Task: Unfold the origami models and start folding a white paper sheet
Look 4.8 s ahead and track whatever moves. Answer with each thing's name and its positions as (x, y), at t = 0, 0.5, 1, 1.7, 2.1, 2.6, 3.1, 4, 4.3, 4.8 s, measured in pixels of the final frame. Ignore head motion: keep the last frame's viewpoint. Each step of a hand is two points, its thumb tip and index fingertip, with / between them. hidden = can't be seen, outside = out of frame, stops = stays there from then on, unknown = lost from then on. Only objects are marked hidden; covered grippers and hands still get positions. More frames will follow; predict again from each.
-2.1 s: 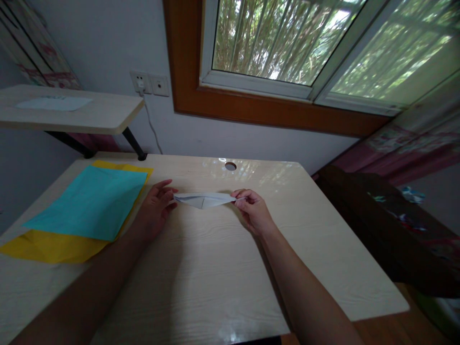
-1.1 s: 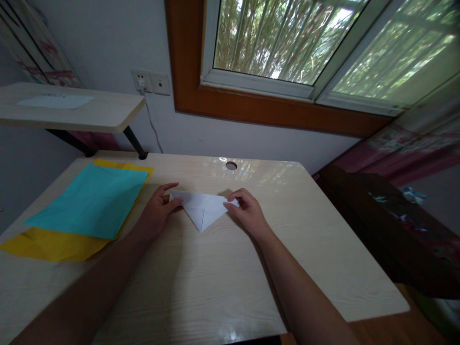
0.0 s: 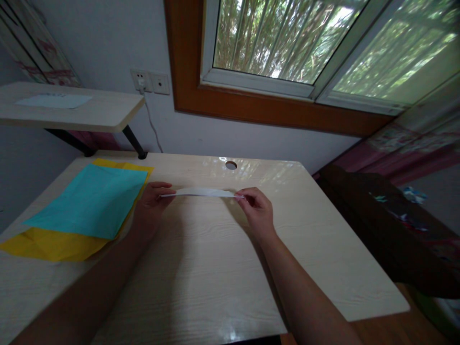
white folded origami paper: (203, 193) (203, 192) (200, 199) (203, 201) (206, 200) (205, 204) (204, 209) stops
left hand: (174, 195)/(174, 194) (179, 198)/(176, 187) (185, 202)/(180, 190) (186, 204)/(188, 196) (184, 204)/(188, 197) (185, 207)/(191, 202) (195, 221)/(197, 208) (190, 212)/(189, 213) (190, 212)/(189, 212) (185, 208)/(188, 203)
right hand: (237, 197)/(238, 196) (238, 197)/(235, 198) (234, 201)/(227, 199) (220, 213)/(217, 199) (222, 208)/(222, 194) (218, 213)/(216, 201) (213, 223)/(215, 209) (216, 212)/(218, 214) (216, 213)/(219, 214) (221, 211)/(219, 203)

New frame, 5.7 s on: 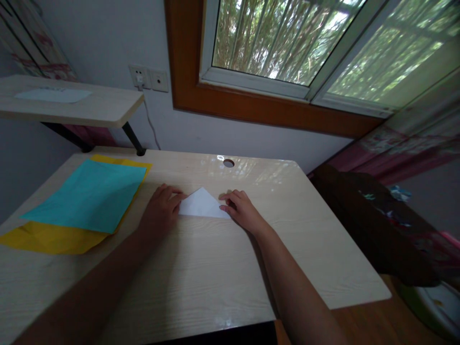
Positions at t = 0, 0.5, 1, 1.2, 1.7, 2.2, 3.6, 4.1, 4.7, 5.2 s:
white folded origami paper: (202, 205) (202, 201) (200, 200) (199, 199) (199, 200) (199, 199) (202, 195) (202, 198) (208, 208) (209, 211)
left hand: (179, 202)/(189, 198) (207, 235)/(213, 217) (206, 235)/(212, 214) (206, 235)/(212, 213) (199, 223)/(205, 212) (193, 216)/(197, 205) (182, 198)/(179, 186) (171, 190)/(179, 189) (181, 207)/(184, 198) (183, 204)/(185, 202)
right hand: (221, 207)/(220, 201) (223, 208)/(221, 203) (234, 201)/(233, 196) (230, 201)/(229, 200) (217, 214)/(213, 210) (218, 212)/(214, 205) (234, 197)/(229, 197) (232, 197)/(231, 203) (232, 198)/(235, 204) (235, 199)/(238, 203)

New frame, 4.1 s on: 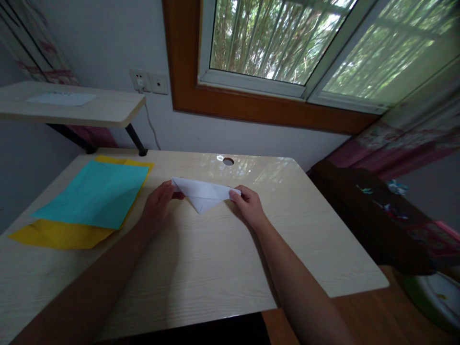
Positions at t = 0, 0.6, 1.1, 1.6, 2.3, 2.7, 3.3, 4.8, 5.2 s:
white folded origami paper: (203, 194) (209, 203) (210, 205) (209, 206) (205, 205) (202, 205) (196, 204) (205, 202) (204, 204)
left hand: (173, 186)/(180, 185) (182, 202)/(186, 194) (184, 199)/(186, 197) (186, 197)/(185, 195) (186, 193)/(177, 194) (184, 191)/(177, 182) (178, 186)/(174, 178) (185, 191)/(182, 192) (184, 190)/(181, 190)
right hand: (231, 192)/(231, 198) (232, 193)/(235, 199) (235, 194)/(237, 198) (233, 194)/(236, 200) (230, 196)/(234, 203) (229, 197)/(232, 204) (234, 200)/(228, 193) (227, 195)/(231, 189) (230, 191)/(232, 187)

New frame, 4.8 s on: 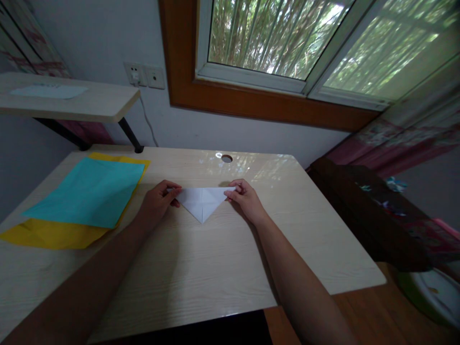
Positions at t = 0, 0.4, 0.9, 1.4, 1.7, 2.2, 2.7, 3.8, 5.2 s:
white folded origami paper: (203, 200) (202, 202) (189, 204) (191, 202) (202, 201) (210, 212) (204, 220) (199, 239) (199, 242)
left hand: (182, 189)/(179, 189) (181, 188)/(179, 188) (171, 182)/(172, 180) (175, 186)/(172, 179) (181, 192)/(179, 187) (194, 218)/(198, 200) (198, 210)/(201, 200) (195, 199)/(192, 205) (195, 199)/(193, 205)
right hand: (226, 193)/(230, 187) (229, 189)/(230, 185) (223, 205)/(221, 197) (224, 199)/(224, 198) (230, 189)/(231, 190) (224, 190)/(235, 183) (212, 200)/(219, 189) (201, 207)/(199, 206) (199, 212)/(195, 210)

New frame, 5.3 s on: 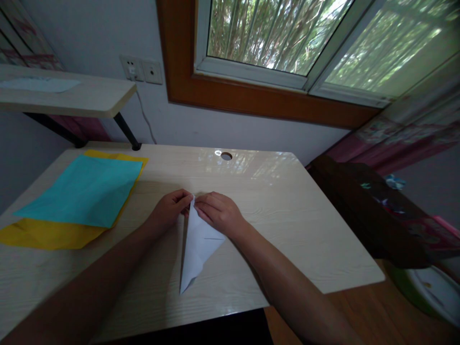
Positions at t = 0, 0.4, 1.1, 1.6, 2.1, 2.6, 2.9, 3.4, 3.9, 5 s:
white folded origami paper: (198, 241) (200, 243) (204, 239) (206, 239) (208, 237) (208, 241) (207, 240) (208, 235) (204, 234) (205, 217)
left hand: (194, 197)/(192, 204) (194, 197)/(192, 205) (195, 196)/(194, 202) (196, 197)/(195, 204) (195, 197)/(195, 204) (198, 201)/(195, 206) (195, 199)/(194, 205) (195, 197)/(193, 202) (197, 199)/(194, 206) (193, 191)/(197, 193)
right hand: (198, 211)/(194, 209) (198, 212)/(193, 209) (201, 202)/(204, 210) (199, 207)/(203, 213) (199, 207)/(203, 213) (200, 203)/(202, 212) (200, 205)/(202, 211) (203, 204)/(206, 208) (203, 203)/(206, 209) (212, 190)/(213, 195)

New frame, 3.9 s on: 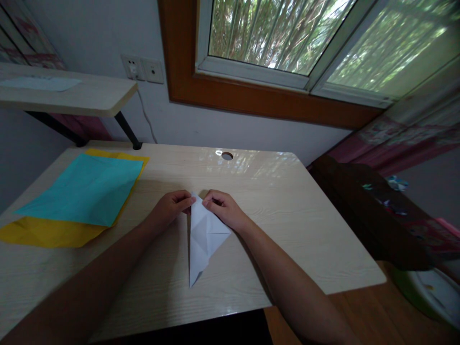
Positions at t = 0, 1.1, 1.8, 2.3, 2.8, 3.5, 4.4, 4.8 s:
white folded origami paper: (205, 234) (205, 217) (219, 190) (217, 191) (213, 191) (213, 195) (211, 195) (208, 193)
left hand: (197, 199)/(194, 206) (193, 191)/(198, 192) (197, 205)/(194, 193) (194, 196)/(187, 194) (189, 191)/(183, 189) (185, 191)/(183, 185) (179, 186)/(180, 180) (185, 190)/(178, 179)
right hand: (203, 203)/(206, 209) (213, 190)/(214, 195) (237, 177)/(236, 182) (236, 178)/(235, 183) (235, 179)/(236, 186) unknown

